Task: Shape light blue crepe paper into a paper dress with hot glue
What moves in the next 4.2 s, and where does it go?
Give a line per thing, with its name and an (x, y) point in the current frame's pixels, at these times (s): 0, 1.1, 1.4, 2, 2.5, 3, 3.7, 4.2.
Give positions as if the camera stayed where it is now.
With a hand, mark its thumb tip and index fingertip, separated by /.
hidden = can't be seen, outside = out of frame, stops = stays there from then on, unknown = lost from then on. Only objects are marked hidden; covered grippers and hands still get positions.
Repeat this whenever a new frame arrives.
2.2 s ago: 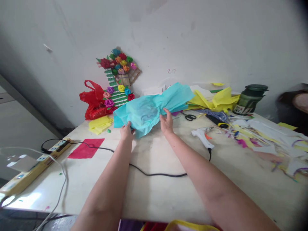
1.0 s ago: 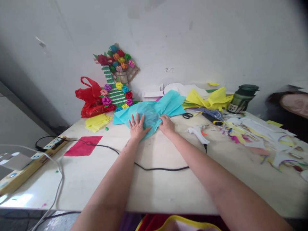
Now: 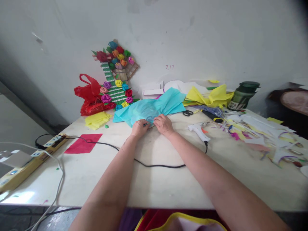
left hand: (149, 125)/(150, 125) (149, 122)/(148, 124) (149, 122)/(148, 124) (148, 117)/(147, 118) (153, 126)/(152, 114) (156, 127)/(159, 122) (151, 121)/(145, 109) (153, 127)/(143, 111)
right hand: (154, 123)/(153, 124) (157, 124)/(153, 118) (157, 122)/(155, 122) (158, 123)/(156, 122) (160, 123)/(157, 122) (163, 122)/(160, 119) (160, 122)/(160, 115) (160, 124)/(161, 119)

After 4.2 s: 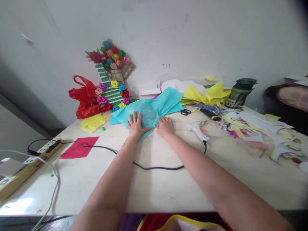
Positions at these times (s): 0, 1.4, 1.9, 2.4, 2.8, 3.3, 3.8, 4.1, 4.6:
light blue crepe paper dress: (146, 112) (146, 114) (148, 111) (147, 110) (148, 110) (149, 112) (152, 110) (151, 110) (149, 110)
white hot glue gun: (197, 130) (197, 130) (197, 130) (197, 130) (197, 130) (198, 130) (198, 130) (200, 128) (176, 109)
right hand: (158, 124)/(158, 119) (159, 116)/(161, 111) (159, 116)/(160, 112) (160, 116)/(156, 112) (158, 120)/(156, 120) (175, 119)/(175, 116) (192, 128)/(195, 125) (200, 131)/(199, 128) (175, 117)/(175, 111)

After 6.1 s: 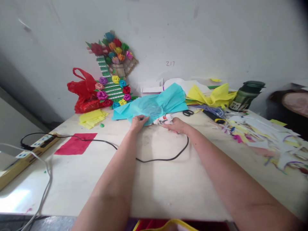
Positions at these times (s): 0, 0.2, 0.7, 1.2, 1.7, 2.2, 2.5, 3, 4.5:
white hot glue gun: (165, 119) (165, 119) (167, 119) (163, 120) (167, 118) (167, 118) (173, 116) (175, 115) (181, 110)
left hand: (149, 117)/(147, 121) (149, 117)/(147, 121) (149, 117)/(147, 121) (149, 117)/(147, 121) (149, 118)/(147, 121) (154, 118)/(153, 118) (153, 117)/(152, 118) (152, 116)/(151, 118) (156, 118)/(158, 114)
right hand: (162, 126)/(166, 127) (162, 126)/(165, 127) (163, 125)/(168, 128) (160, 126)/(165, 128) (164, 124)/(171, 127) (164, 125)/(170, 127) (167, 122)/(173, 125) (169, 122)/(173, 124) (175, 114)/(177, 118)

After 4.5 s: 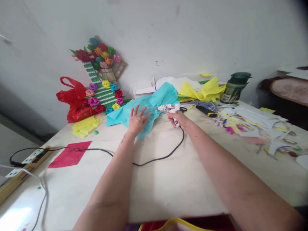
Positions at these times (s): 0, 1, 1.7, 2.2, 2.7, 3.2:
left hand: (149, 119)/(151, 115) (144, 123)/(136, 111) (151, 123)/(148, 110) (151, 123)/(145, 109) (150, 122)/(143, 109) (153, 119)/(146, 107)
right hand: (166, 113)/(170, 117) (165, 111)/(166, 114) stops

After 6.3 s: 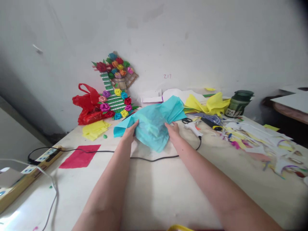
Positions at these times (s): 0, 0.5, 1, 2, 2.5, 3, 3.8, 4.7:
light blue crepe paper dress: (151, 122) (147, 114) (143, 118) (143, 121) (144, 120) (146, 119) (152, 121) (144, 122)
left hand: (139, 121)/(137, 120) (132, 121)/(130, 119) (141, 124)/(140, 125) (133, 117)/(130, 121) unknown
right hand: (166, 123)/(171, 120) (159, 118)/(165, 112) (150, 136)/(143, 122) (157, 129)/(146, 122) (157, 130)/(145, 123) (155, 126)/(148, 119) (165, 127)/(158, 121) (166, 125)/(156, 122)

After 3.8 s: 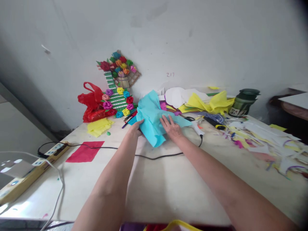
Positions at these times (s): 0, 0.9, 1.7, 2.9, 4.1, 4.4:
light blue crepe paper dress: (154, 119) (146, 120) (148, 124) (146, 124) stops
left hand: (145, 119)/(145, 120) (141, 129)/(136, 128) (139, 129)/(135, 130) unknown
right hand: (167, 125)/(160, 119) (168, 123)/(158, 120) (178, 129)/(163, 126) (152, 130)/(151, 120) (148, 130)/(144, 126) (147, 134)/(141, 132)

